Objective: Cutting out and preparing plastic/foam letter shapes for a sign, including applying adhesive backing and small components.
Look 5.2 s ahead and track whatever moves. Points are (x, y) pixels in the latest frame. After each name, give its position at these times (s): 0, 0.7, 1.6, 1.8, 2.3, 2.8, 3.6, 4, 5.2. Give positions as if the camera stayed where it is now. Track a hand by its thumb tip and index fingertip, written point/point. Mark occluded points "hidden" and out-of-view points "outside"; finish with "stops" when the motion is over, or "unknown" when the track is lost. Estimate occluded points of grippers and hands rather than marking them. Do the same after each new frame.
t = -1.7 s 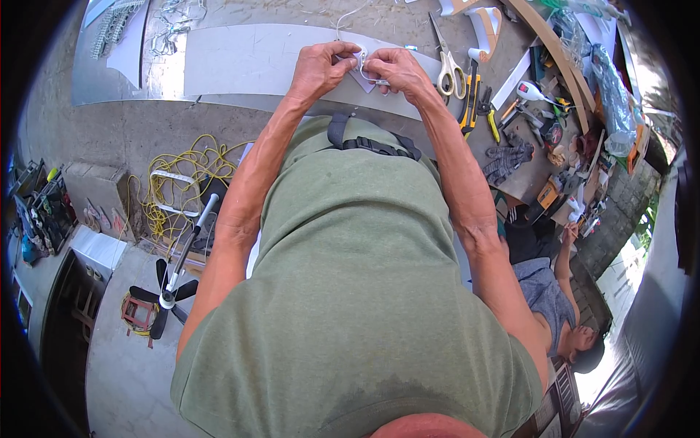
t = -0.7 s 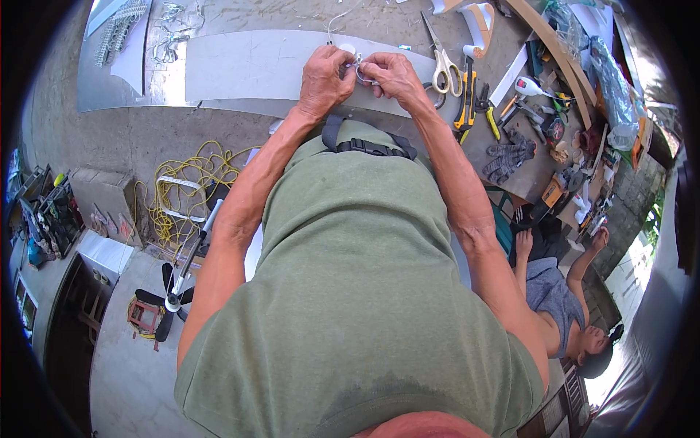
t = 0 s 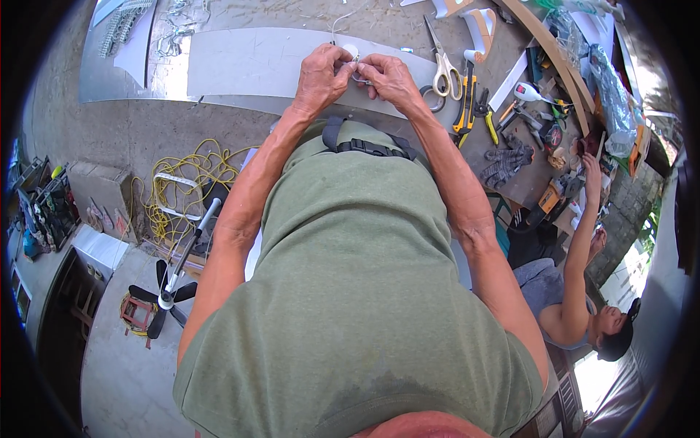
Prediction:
left hand: (354, 65)/(349, 58) (361, 71)/(354, 62) (356, 81)/(354, 60) (358, 90)/(351, 58) (381, 90)/(356, 57) (358, 84)/(365, 53) (360, 80)/(362, 63) stops
right hand: (357, 66)/(355, 72) (373, 75)/(363, 74) (368, 74)/(368, 69) (372, 76)/(374, 70) (367, 73)/(368, 66) (372, 75)/(373, 69) (372, 71)/(371, 62) (373, 73)/(371, 64) (374, 76)/(371, 66)

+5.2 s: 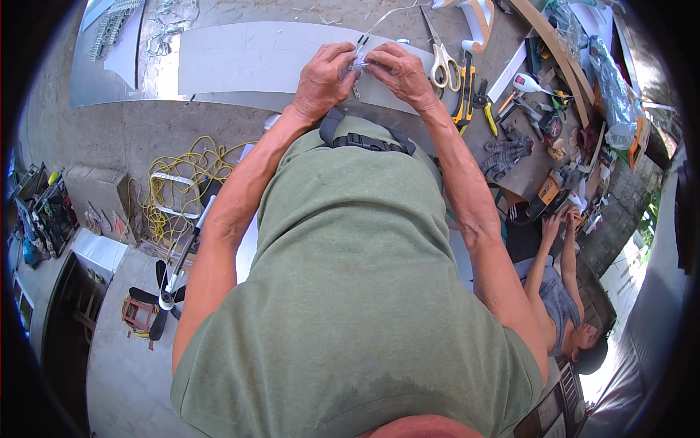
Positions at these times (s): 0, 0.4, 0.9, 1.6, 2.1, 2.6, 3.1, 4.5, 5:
right hand: (369, 68)/(366, 58) (370, 67)/(366, 58) (369, 67)/(365, 58) (373, 64)/(369, 55) (372, 63)/(369, 56) (372, 62)/(370, 55) (388, 52)/(382, 50) (374, 63)/(371, 52) (366, 62)/(369, 53)

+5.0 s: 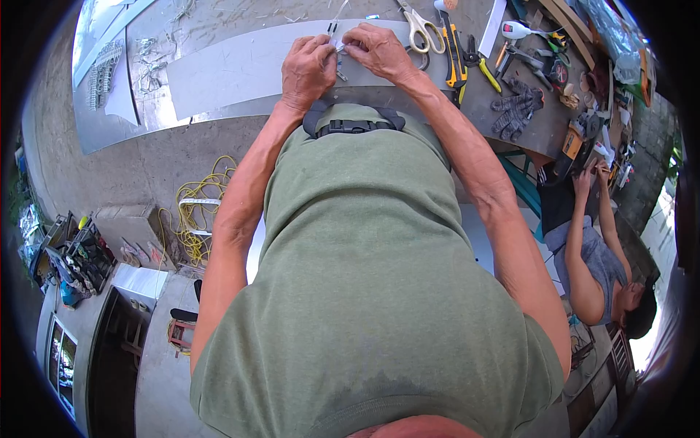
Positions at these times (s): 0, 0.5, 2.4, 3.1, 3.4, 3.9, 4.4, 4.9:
small white plastic letter: (338, 54) (337, 53) (336, 55) (332, 63) (335, 65) (348, 62) (353, 59) (353, 60)
LED module string with white wire: (338, 49) (337, 50) (337, 53) (337, 58) (336, 59) (348, 53) (353, 54) (349, 58)
left hand: (332, 55)/(332, 47) (332, 54)/(334, 48) (329, 56)/(333, 44) (324, 62)/(327, 47) (323, 68)/(324, 47) (330, 56)/(355, 25) (338, 55)/(352, 33) (343, 70)/(341, 39)
right hand: (345, 48)/(345, 39) (344, 49)/(345, 42) (358, 66)/(345, 50) (357, 67)/(357, 57) (348, 76)/(353, 66) (367, 64)/(367, 57) (371, 62)/(371, 54) (359, 69)/(360, 51)

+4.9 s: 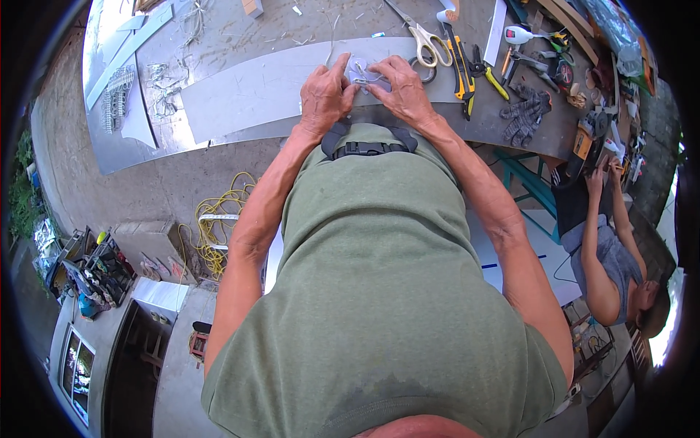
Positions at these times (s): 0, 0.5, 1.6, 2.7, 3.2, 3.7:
left hand: (354, 88)/(351, 58) (350, 82)/(360, 63) (348, 78)/(358, 61) (350, 74)/(357, 67) stops

